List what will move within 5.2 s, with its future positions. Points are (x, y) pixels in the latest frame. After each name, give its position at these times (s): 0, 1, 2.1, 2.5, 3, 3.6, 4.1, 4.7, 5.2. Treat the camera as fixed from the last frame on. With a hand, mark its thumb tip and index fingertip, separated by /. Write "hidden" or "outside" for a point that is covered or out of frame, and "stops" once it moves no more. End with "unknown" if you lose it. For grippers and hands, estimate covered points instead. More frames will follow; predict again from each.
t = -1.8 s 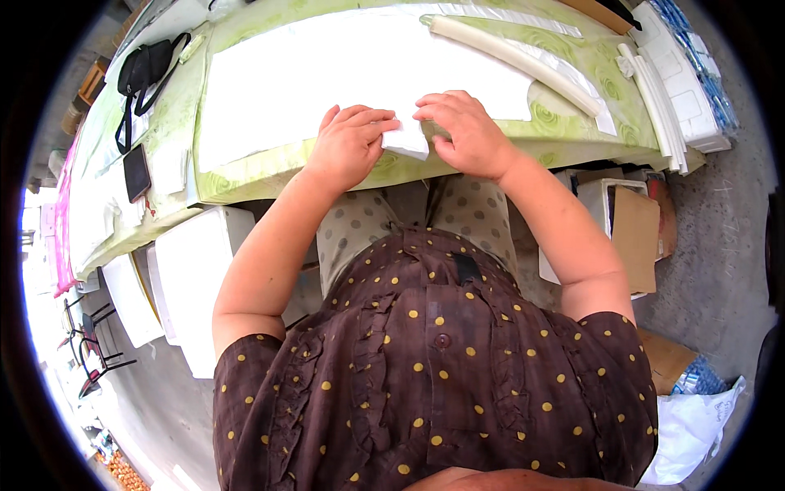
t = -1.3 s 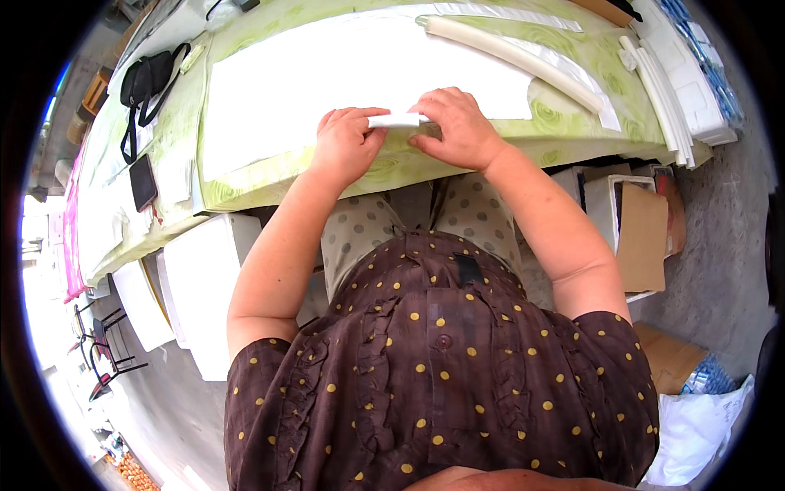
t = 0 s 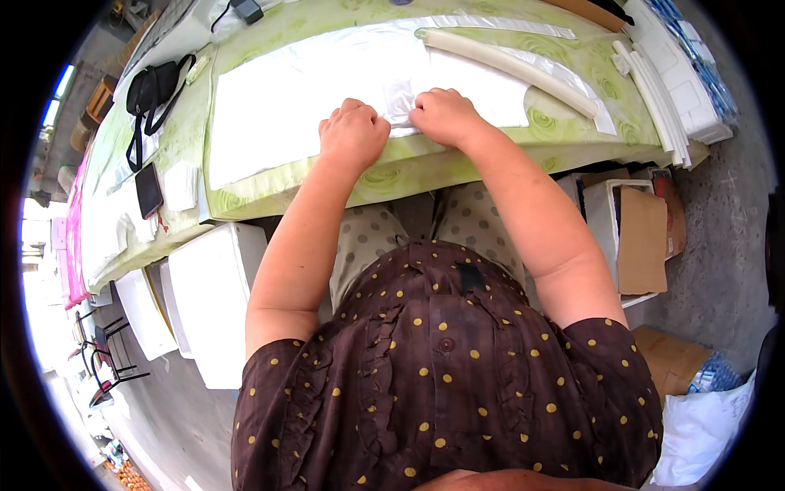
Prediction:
small folded white plastic packet: (400, 108) (401, 104) (405, 214) (409, 197) (404, 202) (405, 199) (407, 197) (173, 185) (186, 178)
left hand: (379, 122)/(372, 123) (384, 140)/(385, 116) (384, 193)/(391, 187) (384, 197)/(386, 185) (392, 201)/(392, 187) (391, 195)/(387, 183) (388, 191)/(375, 179) (166, 194)/(159, 187) (175, 179)/(169, 183)
right hand: (416, 115)/(422, 118) (413, 116)/(408, 88) (408, 193)/(412, 194) (420, 179)/(424, 180) (417, 189)/(415, 174) (416, 182)/(420, 171) (423, 182)/(423, 172) (420, 190)/(415, 180) (416, 192)/(411, 184)

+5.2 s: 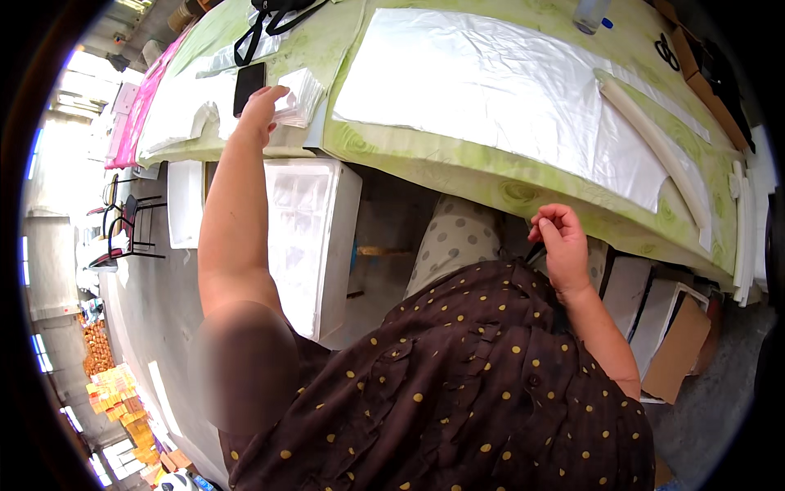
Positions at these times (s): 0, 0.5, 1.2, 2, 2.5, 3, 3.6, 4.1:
stack of folded white plastic packets: (298, 102) (308, 104) (280, 168) (259, 231) (288, 217) (280, 224) (288, 220) hidden
left hand: (286, 89)/(275, 91) (314, 98)/(307, 103) (317, 89)/(310, 82) (270, 224)/(263, 212) (301, 215)/(291, 202) (288, 222)/(278, 206) (303, 226)/(264, 197) (301, 225)/(261, 199)
right hand: (541, 219)/(539, 210) (530, 220)/(527, 210) (530, 219)/(527, 210) (520, 219)/(515, 212) (528, 222)/(523, 215) stops

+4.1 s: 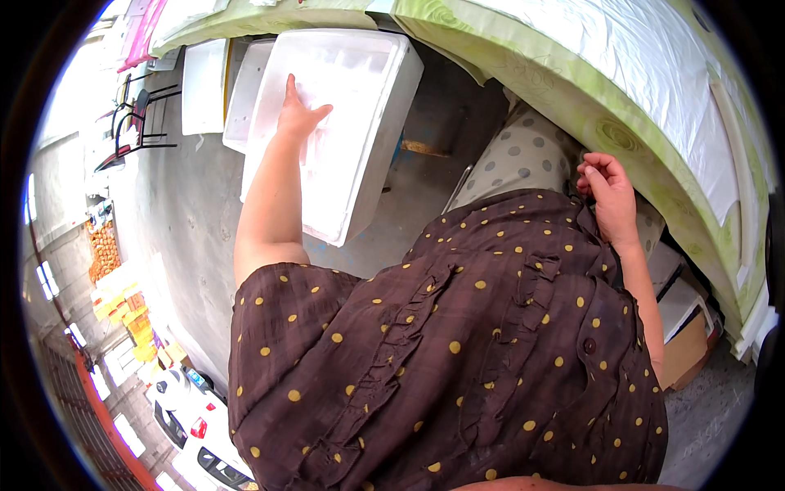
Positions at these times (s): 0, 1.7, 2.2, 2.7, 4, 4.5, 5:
left hand: (331, 106)/(287, 76) (312, 110)/(282, 99) (319, 105)/(303, 90) (321, 116)/(314, 99) (303, 148)/(294, 131) (309, 154)/(289, 139) (275, 134)/(280, 143)

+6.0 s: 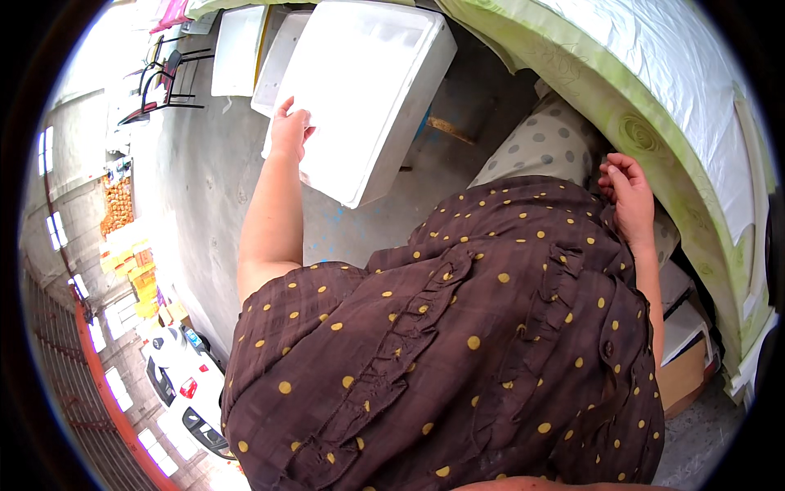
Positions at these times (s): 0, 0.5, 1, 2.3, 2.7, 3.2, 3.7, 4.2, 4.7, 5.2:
long cream-colored roll: (753, 172) (753, 172) (753, 172) (753, 172) (753, 172) (753, 172) (753, 172) (753, 172) (753, 172) (758, 217)
left hand: (307, 111)/(295, 99) (309, 113)/(305, 103) (318, 106)/(311, 100) (374, 93)/(378, 77) (344, 86)/(346, 72) (354, 98)/(345, 91) (351, 101)/(353, 92) (328, 101)/(322, 87) (636, 79)/(656, 59) unknown

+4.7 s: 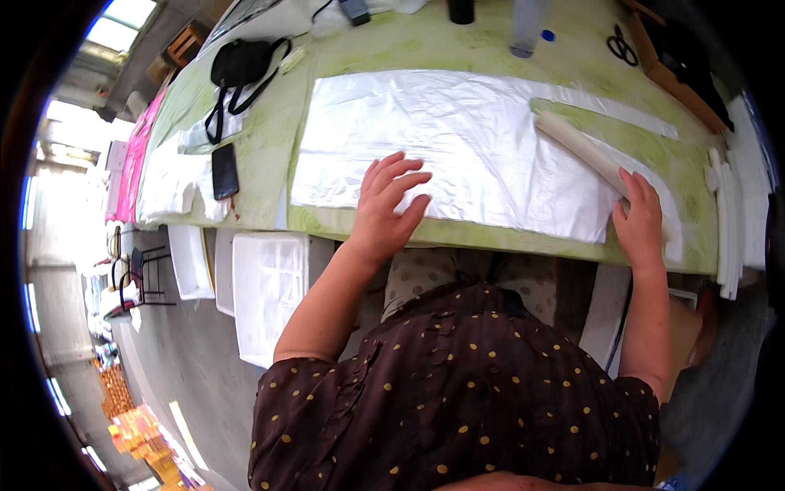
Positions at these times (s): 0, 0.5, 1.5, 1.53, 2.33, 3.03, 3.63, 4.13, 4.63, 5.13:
long cream-colored roll: (591, 155) (583, 178) (539, 164) (537, 163) (520, 165) stops
thin white plastic apron sheet: (466, 147) (466, 147) (466, 147) (466, 147) (478, 159) (471, 153) (473, 150) (466, 153) (471, 152) (472, 156)
right hand: (619, 203)/(621, 171) (589, 241)/(597, 206) (544, 203)/(547, 174) (543, 202)/(545, 174) (575, 186)/(589, 159) (565, 156)/(576, 129) (657, 189)/(672, 186) (674, 235)/(682, 228) (659, 237)/(665, 236) (662, 208)/(669, 201)

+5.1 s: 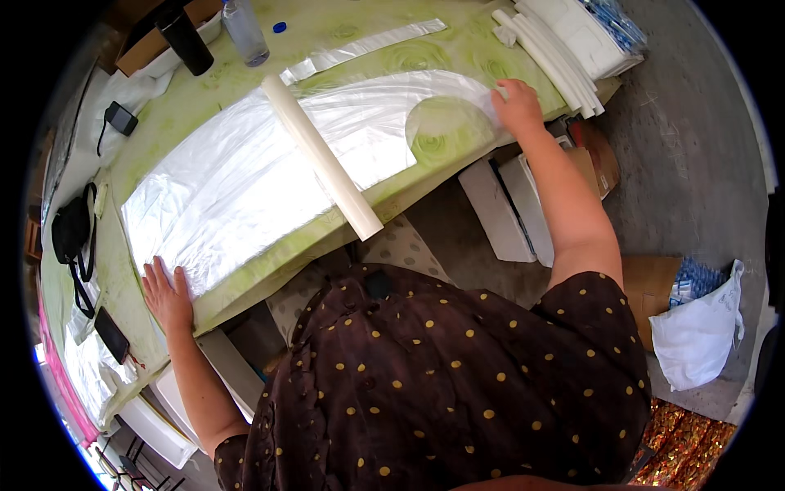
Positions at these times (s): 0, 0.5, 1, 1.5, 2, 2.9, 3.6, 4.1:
right hand: (491, 94)/(494, 84) (465, 109)/(466, 99) (477, 107)/(480, 96) (489, 108)/(496, 94) (480, 111)/(488, 107) (473, 83)/(476, 71) (386, 66)/(380, 50) (371, 55)/(370, 47)

